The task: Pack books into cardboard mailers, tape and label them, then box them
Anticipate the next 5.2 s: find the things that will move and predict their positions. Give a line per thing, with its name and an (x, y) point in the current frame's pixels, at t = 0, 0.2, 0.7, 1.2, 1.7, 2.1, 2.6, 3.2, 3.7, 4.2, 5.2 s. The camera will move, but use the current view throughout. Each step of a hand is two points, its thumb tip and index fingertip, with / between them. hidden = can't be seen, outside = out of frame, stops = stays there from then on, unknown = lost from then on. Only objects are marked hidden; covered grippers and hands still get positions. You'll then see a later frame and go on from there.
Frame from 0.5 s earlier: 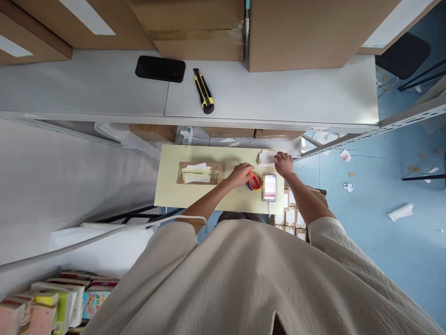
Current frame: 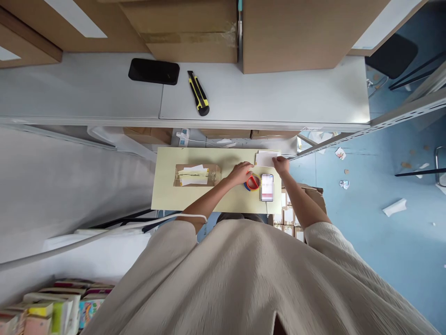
white shipping label: (266, 159) (265, 159) (253, 161) (252, 161) (251, 161) (248, 159) (236, 168) (203, 171) (169, 179) (166, 190) (163, 190)
left hand: (250, 172)/(255, 169) (254, 170)/(259, 166) (249, 156)/(250, 159) (242, 155)/(244, 154) (241, 156)/(243, 155) (238, 154)/(240, 153) (228, 166)/(228, 159) (184, 172)/(184, 168) (170, 184)/(162, 178) (165, 188)/(158, 182) (162, 187)/(152, 181)
right hand: (272, 155)/(272, 160) (269, 156)/(271, 161) (258, 163)/(256, 159) (259, 167)/(258, 154) (260, 169)/(258, 154) (259, 171)/(258, 155) (256, 166)/(253, 159) (221, 171)/(215, 169) (168, 189)/(173, 185) (162, 190)/(168, 186) (154, 191)/(165, 185)

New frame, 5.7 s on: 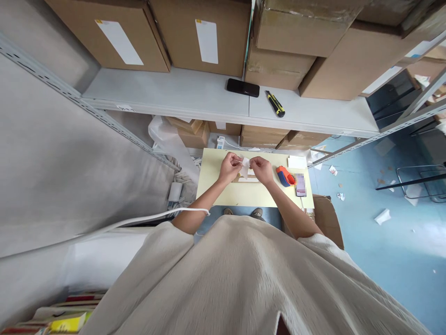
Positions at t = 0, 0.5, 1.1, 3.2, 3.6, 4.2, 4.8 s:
white shipping label: (242, 166) (241, 159) (219, 160) (256, 163) (254, 163) (251, 166) (248, 168)
label backing paper: (247, 164) (255, 158) (253, 158) hidden hidden hidden hidden
left hand: (242, 165)/(236, 160) (230, 164)/(234, 161) (212, 164)/(209, 160) (251, 163)/(246, 158) (249, 163)/(243, 158) (241, 167)/(239, 161) (239, 167)/(240, 162)
right hand: (250, 161)/(250, 164) (263, 158)/(264, 162) (264, 155)/(266, 160) (262, 163)/(263, 166) unknown

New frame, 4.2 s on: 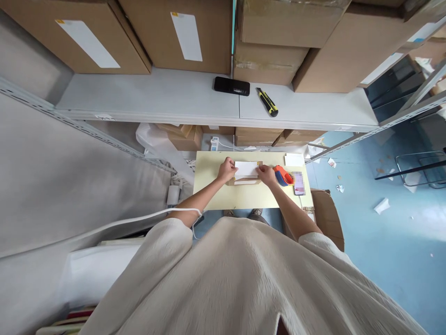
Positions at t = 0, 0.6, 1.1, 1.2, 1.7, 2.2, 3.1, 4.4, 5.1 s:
taped cardboard mailer: (245, 172) (245, 172) (245, 172) (245, 172) (245, 172) (245, 172) (249, 184) (340, 216) (350, 219)
white shipping label: (246, 169) (244, 171) (245, 170) (245, 170) (244, 171) (245, 170) (252, 184) (354, 222) (362, 220)
left hand: (236, 170)/(234, 165) (234, 171)/(235, 165) (239, 176)/(244, 168) (241, 180)/(244, 168) (238, 184)/(240, 166) (230, 177)/(226, 164) (234, 183)/(236, 170) (328, 205)/(337, 194) (337, 207)/(343, 202)
right hand: (257, 168)/(257, 172) (257, 171)/(256, 172) (253, 176)/(251, 167) (250, 179)/(248, 167) (245, 182)/(249, 167) (255, 180)/(261, 166) (261, 199)/(265, 177) (339, 237)/(362, 226) (346, 234)/(359, 229)

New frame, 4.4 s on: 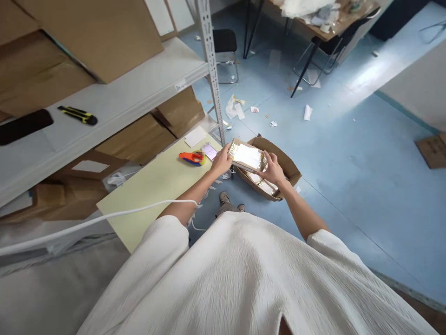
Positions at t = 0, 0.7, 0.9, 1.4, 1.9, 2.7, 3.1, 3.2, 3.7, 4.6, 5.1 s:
taped cardboard mailer: (247, 156) (262, 148) (265, 144) (260, 146) (249, 152) (247, 153) (247, 153) (247, 153) hidden hidden hidden
white shipping label: (247, 155) (262, 145) (266, 142) (260, 145) (249, 152) (247, 153) (247, 153) (247, 153) hidden hidden hidden
left hand: (229, 157)/(230, 143) (248, 149)/(251, 141) (253, 152)/(257, 146) (259, 159)/(261, 154) (250, 160)/(250, 156) (258, 159)/(257, 155) (255, 152)/(257, 147) (245, 152)/(248, 146) (217, 163)/(218, 156) (186, 221)/(184, 213) (167, 269)/(164, 258)
right hand: (256, 173)/(263, 151) (266, 163)/(274, 152) (269, 159)/(275, 150) (264, 160)/(268, 155) (251, 161)/(254, 158) (260, 166)/(259, 164) (258, 155)/(257, 153) (254, 150)/(252, 149) (230, 155)/(227, 154) (191, 200)/(188, 201) (170, 246)/(168, 245)

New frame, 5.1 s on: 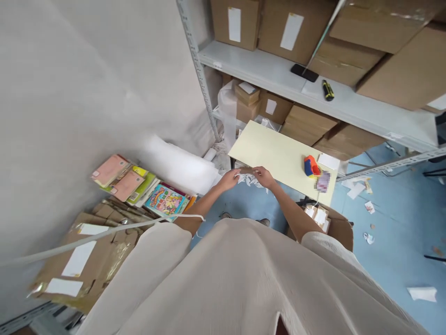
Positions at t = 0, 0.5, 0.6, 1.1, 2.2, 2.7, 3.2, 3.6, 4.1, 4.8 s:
small pink book: (128, 185) (128, 185) (128, 185) (128, 185) (143, 190) (191, 167) (250, 157) (282, 157) (292, 159) (284, 157)
left hand: (238, 176)/(242, 171) (194, 184)/(196, 177) (185, 187)/(187, 180) (137, 199)/(137, 192) (146, 202)/(134, 201) (183, 179)/(178, 171) (238, 162)/(239, 154) (270, 159)/(270, 154) (289, 154)/(283, 152) (275, 164)/(274, 158)
right hand: (253, 172)/(250, 170) (207, 173)/(206, 172) (198, 174)/(197, 174) (155, 179)/(153, 181) (157, 182)/(158, 181) (205, 165)/(206, 160) (259, 158)/(260, 160) (289, 158)/(289, 161) (295, 162)/(290, 161) (283, 170)/(280, 168)

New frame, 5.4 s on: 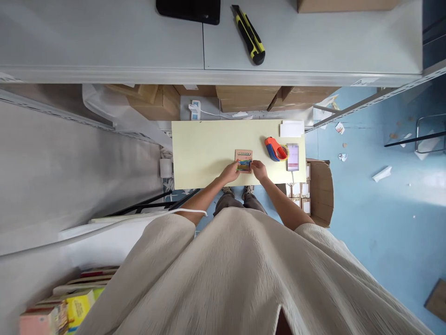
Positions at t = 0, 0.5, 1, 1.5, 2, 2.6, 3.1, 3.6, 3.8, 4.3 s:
small pink book: (243, 161) (243, 162) (232, 158) (231, 158) (231, 159) (217, 160) (216, 160) (204, 149) (192, 142) (189, 138)
left hand: (240, 173)/(242, 167) (243, 173)/(244, 166) (226, 164)/(228, 164) (228, 171)/(229, 164) (229, 173)/(230, 165) (212, 163)/(210, 159) (213, 174)/(216, 167) (207, 175)/(206, 160) (199, 167)/(196, 153) (198, 165)/(191, 150)

